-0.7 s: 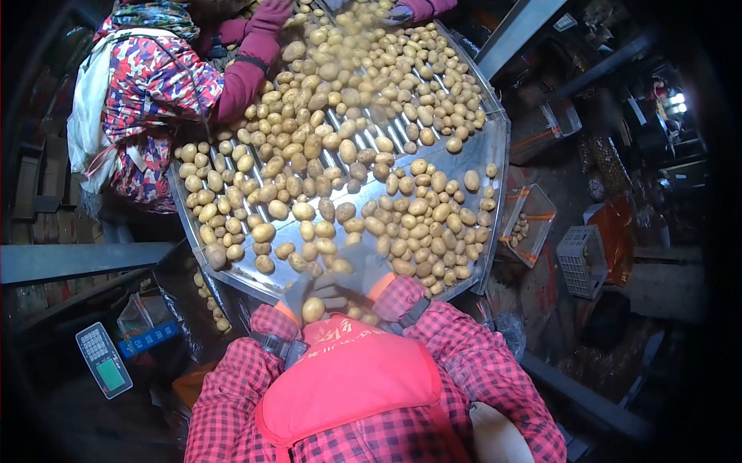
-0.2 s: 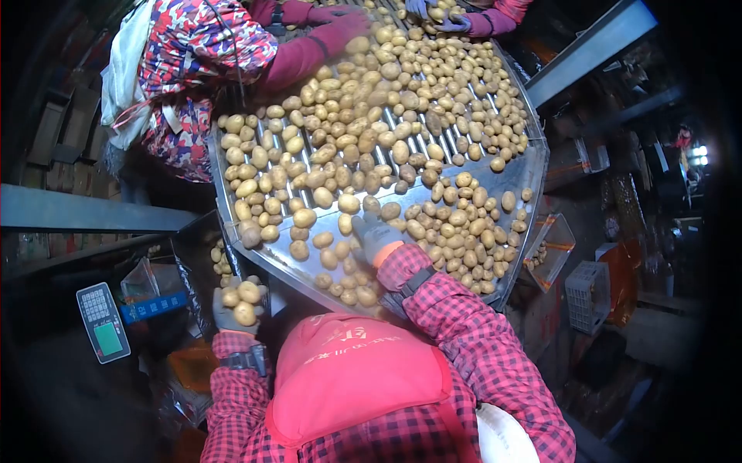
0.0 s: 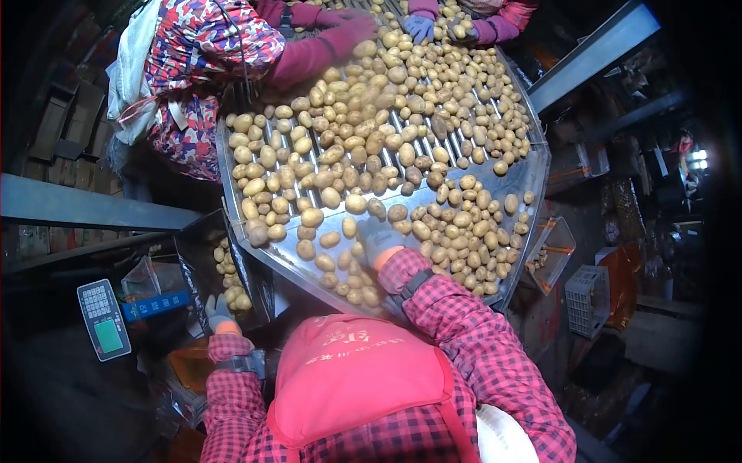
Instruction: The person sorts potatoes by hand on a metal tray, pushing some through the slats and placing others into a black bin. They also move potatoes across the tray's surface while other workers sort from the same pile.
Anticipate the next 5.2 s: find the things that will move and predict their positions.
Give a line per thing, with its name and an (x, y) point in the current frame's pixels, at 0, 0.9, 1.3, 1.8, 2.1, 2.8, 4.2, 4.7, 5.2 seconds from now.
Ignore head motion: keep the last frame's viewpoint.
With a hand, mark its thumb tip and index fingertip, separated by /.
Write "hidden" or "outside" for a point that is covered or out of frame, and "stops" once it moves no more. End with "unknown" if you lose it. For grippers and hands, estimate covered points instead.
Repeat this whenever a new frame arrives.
handful of yellow potatoes: hidden hidden hidden (404, 306) (408, 304) (225, 293) hidden hidden hidden
small handful of yellow potatoes: hidden hidden hidden hidden hidden hidden (295, 303) (258, 297) hidden
left hand: (219, 295)/(212, 293) (328, 229)/(326, 225) (377, 298)/(374, 294) (383, 299)/(385, 294) (389, 304)/(393, 297) (223, 298)/(220, 287) (287, 277)/(295, 287) (252, 278)/(256, 279) (306, 239)/(306, 239)
right hand: (360, 251)/(363, 230) (444, 297)/(447, 290) (425, 314)/(430, 299) (418, 316)/(430, 295) (417, 317)/(432, 294) (251, 307)/(255, 275) (390, 282)/(388, 275) (454, 276)/(459, 270) (450, 279)/(454, 274)

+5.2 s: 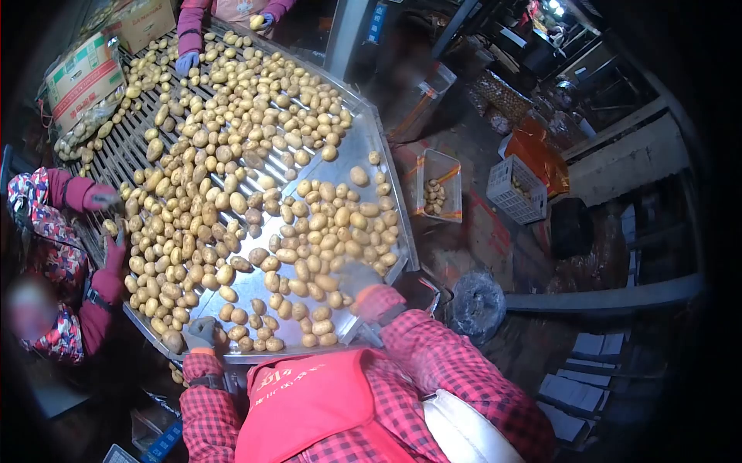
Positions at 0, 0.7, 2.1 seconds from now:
left hand: (212, 322)/(213, 321) (211, 324)/(211, 324) (231, 325)/(233, 321)
right hand: (344, 277)/(345, 270) (364, 221)/(363, 213) (278, 281)/(274, 273)

